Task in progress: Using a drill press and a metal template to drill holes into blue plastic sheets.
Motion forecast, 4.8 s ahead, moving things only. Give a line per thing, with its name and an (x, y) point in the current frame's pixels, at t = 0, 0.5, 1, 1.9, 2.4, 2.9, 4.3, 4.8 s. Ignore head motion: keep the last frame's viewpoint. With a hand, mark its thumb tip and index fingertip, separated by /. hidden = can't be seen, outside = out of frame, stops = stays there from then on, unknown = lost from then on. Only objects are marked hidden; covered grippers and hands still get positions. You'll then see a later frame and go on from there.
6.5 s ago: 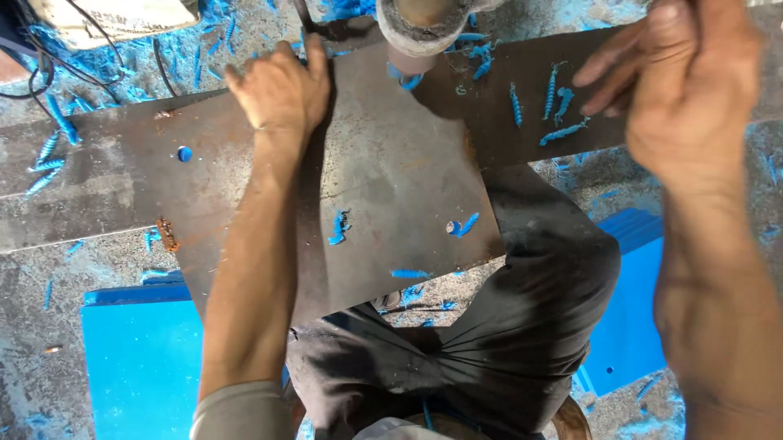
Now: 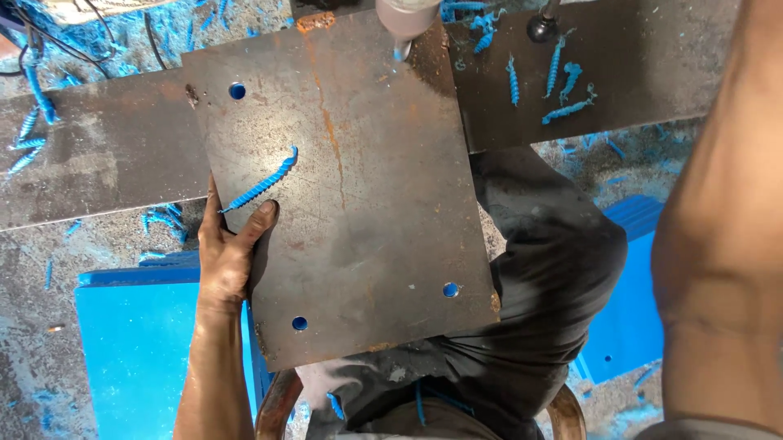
rusty metal template plate with four holes: (343, 189) (348, 195) (351, 191) (349, 191) (343, 189) (342, 190) (336, 255) (315, 267)
drill press feed handle with black knobs: hidden hidden hidden hidden hidden outside hidden (515, 47)
left hand: (274, 209)/(226, 168) (275, 204)/(228, 161) (276, 200)/(229, 155) (272, 201)/(225, 158) (269, 198)/(216, 158) (264, 195)/(213, 153) (249, 287)/(231, 265) (223, 324)/(204, 281)

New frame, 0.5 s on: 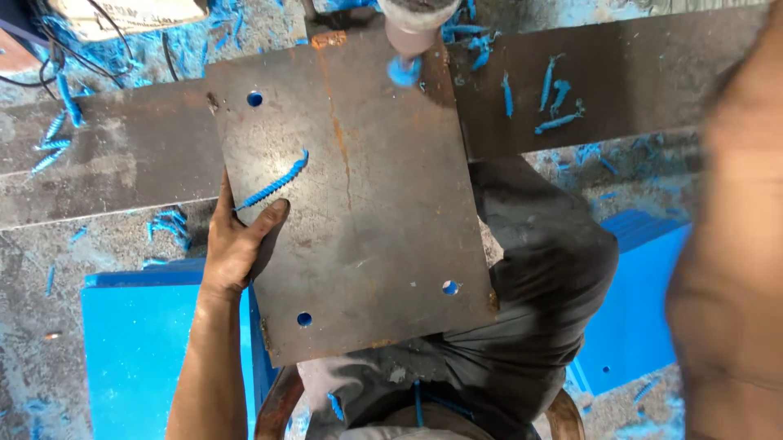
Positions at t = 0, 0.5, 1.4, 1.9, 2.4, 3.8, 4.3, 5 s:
rusty metal template plate with four holes: (352, 196) (355, 192) (354, 191) (348, 190) (347, 190) (340, 254) (320, 265) (319, 297)
drill press feed handle with black knobs: hidden hidden hidden hidden outside hidden (505, 45) (505, 45)
left hand: (283, 203)/(238, 162) (284, 199)/(239, 156) (280, 200)/(235, 160) (277, 197)/(226, 160) (273, 194)/(224, 155) (256, 285)/(238, 264) (230, 321)/(212, 280) (218, 341)/(200, 289)
right hand: (777, 10)/(769, 20) (724, 13)/(676, 40) unknown

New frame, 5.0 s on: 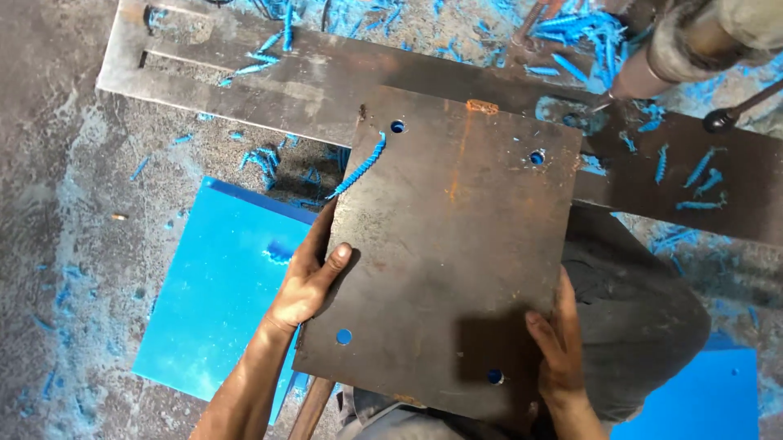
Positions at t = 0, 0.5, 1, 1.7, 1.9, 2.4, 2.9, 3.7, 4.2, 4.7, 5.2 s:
rusty metal template plate with four holes: (443, 251) (442, 246) (389, 276) (188, 306) (208, 298) (216, 281) (213, 275) (217, 295) (516, 321) stops
blue plastic sheet with drilled holes: hidden hidden (450, 232) (450, 232) (450, 232) (450, 232) (450, 232) (449, 240) (492, 271) outside outside
left hand: (350, 248)/(336, 201) (345, 252)/(328, 205) (292, 285)/(275, 247) (159, 329)/(146, 320) (174, 323)/(162, 314) (161, 287)/(163, 300) (156, 257)/(153, 271) (327, 246)/(329, 237) (381, 269)/(371, 252) outside/(685, 396) outside/(728, 411)
right hand: (533, 311)/(556, 262) (539, 320)/(565, 259) (490, 307)/(515, 252) (267, 262)/(272, 233) (277, 256)/(285, 229) (280, 290)/(294, 265) (271, 320)/(277, 299) (501, 287)/(537, 263) (563, 318)/(571, 292) outside outside

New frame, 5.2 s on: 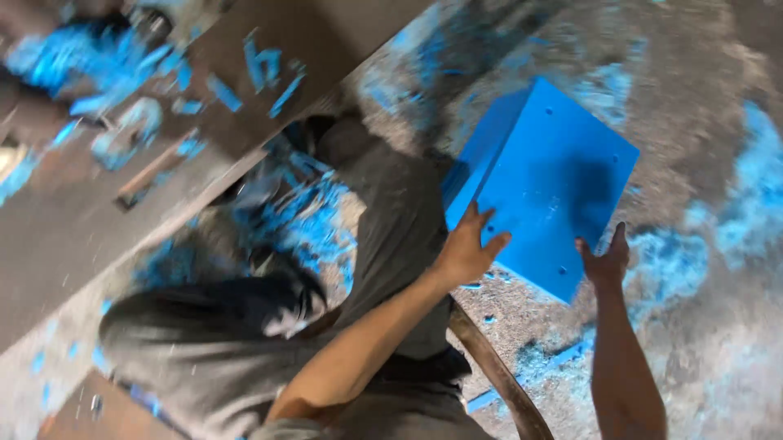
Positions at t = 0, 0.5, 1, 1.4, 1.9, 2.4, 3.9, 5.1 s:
rusty metal template plate with four holes: (104, 416) (104, 416) outside outside outside outside outside outside
blue plastic sheet with drilled holes: (553, 189) (419, 278) (419, 278) hidden hidden hidden hidden hidden
left hand: (503, 234)/(486, 202) outside (188, 429)/(157, 439) (198, 401)/(178, 402) (214, 396)/(193, 392) outside outside outside
right hand: (580, 243)/(617, 226) (496, 189)/(500, 181) (160, 367)/(135, 362) (163, 354)/(150, 345) (164, 296)/(147, 295) (103, 386)/(81, 375) (151, 402)/(149, 382) (162, 396)/(155, 374)

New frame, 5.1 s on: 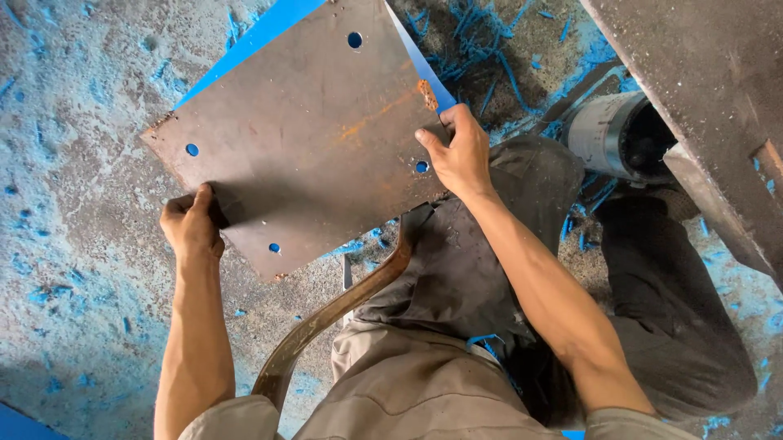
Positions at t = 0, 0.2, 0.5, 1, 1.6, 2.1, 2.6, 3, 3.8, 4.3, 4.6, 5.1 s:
rusty metal template plate with four holes: (308, 141) (312, 139) (313, 143) (319, 162) (301, 149) (310, 157) (325, 148) (323, 148) (319, 155) (322, 151) (320, 157) (313, 178)
left hand: (203, 184)/(199, 196) (211, 195)/(198, 199) (217, 206)/(230, 207) (208, 203)/(210, 205) (272, 4)/outside (340, 4)/(317, 23) outside/(316, 25) outside/(313, 21) (329, 0)/(306, 27) outside outside (288, 8)/outside
right hand: (416, 134)/(443, 124) (424, 129)/(447, 120) (459, 124)/(479, 117) (418, 90)/(435, 45) (434, 111)/(456, 74) (471, 184)/(468, 181) (458, 195)/(450, 188) (439, 213)/(450, 206) (444, 192)/(464, 186) (444, 203)/(469, 183) (449, 218)/(476, 188) (445, 189)/(466, 158)

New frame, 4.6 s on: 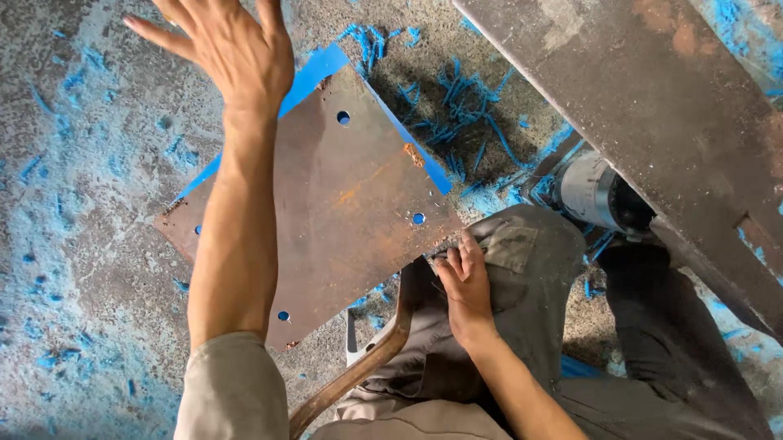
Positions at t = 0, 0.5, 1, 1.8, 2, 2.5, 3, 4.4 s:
rusty metal template plate with four holes: (313, 214) (306, 236) (312, 217) (303, 212) (307, 213) (305, 202) (308, 210) (384, 279)
left hand: outside (279, 91)/(266, 72) (119, 237)/(152, 236) (241, 324)/(238, 312) (310, 348)/(245, 326) (287, 341)/(263, 323) (294, 345)/(268, 322) (216, 265)/(229, 246)
right hand: (438, 265)/(463, 234) (431, 239)/(448, 209) (416, 225)/(439, 192) (411, 225)/(432, 186) (413, 224)/(435, 185) (425, 211)/(437, 182) (422, 209)/(437, 181) (544, 358)/(560, 315)

